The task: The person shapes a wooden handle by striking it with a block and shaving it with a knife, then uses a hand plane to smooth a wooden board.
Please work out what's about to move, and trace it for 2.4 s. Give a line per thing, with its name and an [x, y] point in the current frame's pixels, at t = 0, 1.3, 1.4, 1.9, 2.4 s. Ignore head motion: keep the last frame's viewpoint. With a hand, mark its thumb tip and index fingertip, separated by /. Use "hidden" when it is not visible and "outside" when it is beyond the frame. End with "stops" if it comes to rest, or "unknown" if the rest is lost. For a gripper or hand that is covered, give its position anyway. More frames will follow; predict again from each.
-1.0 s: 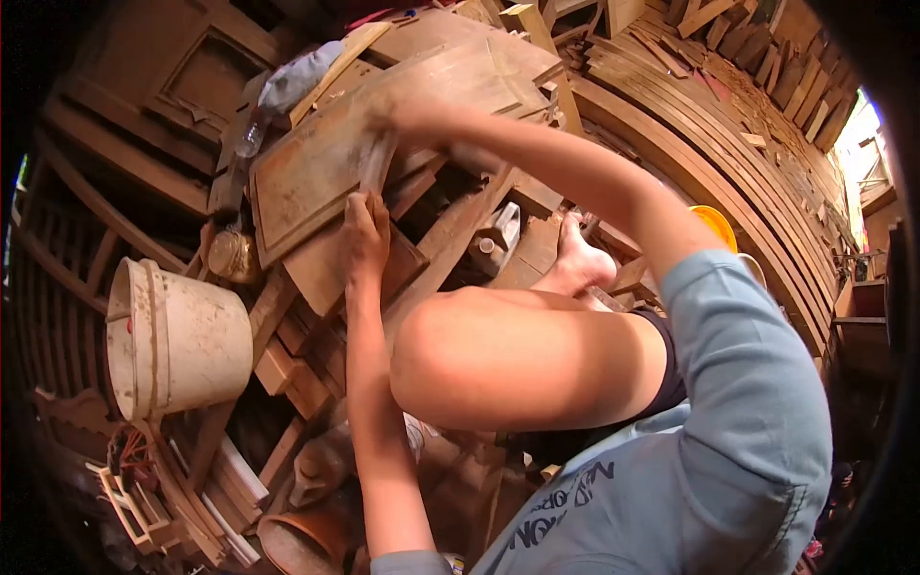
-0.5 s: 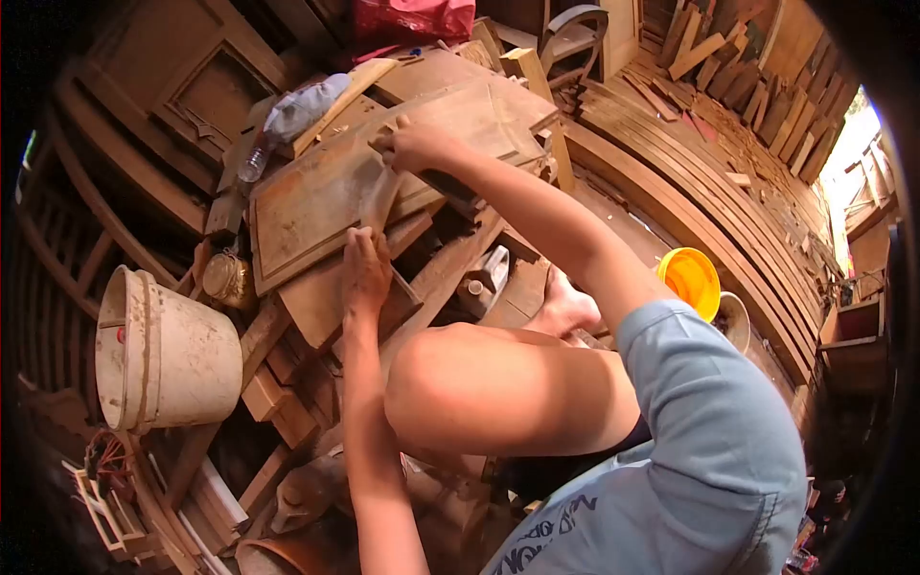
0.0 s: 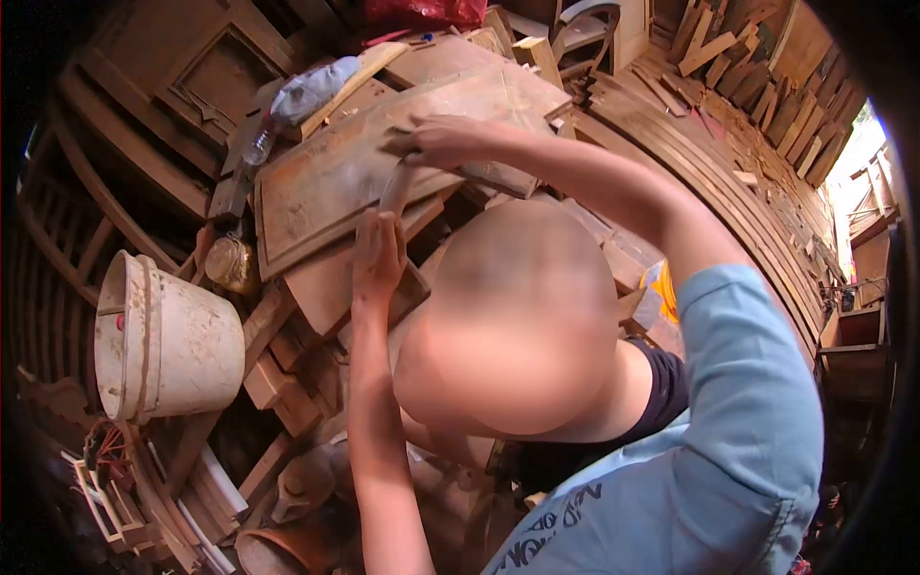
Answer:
wooden handle: [394, 191] [431, 179] [445, 192] [477, 196] [476, 192]
dark hand-sized shaping block: [405, 144] [404, 178] [407, 149] [427, 172] [431, 155]
left hand: [404, 228]/[396, 226] [455, 191]/[447, 201] [459, 198]/[467, 206] [502, 209]/[506, 222] [490, 210]/[497, 219]
right hand: [402, 166]/[389, 156] [423, 184]/[390, 178] [427, 169]/[395, 162] [454, 176]/[419, 176] [461, 165]/[424, 165]

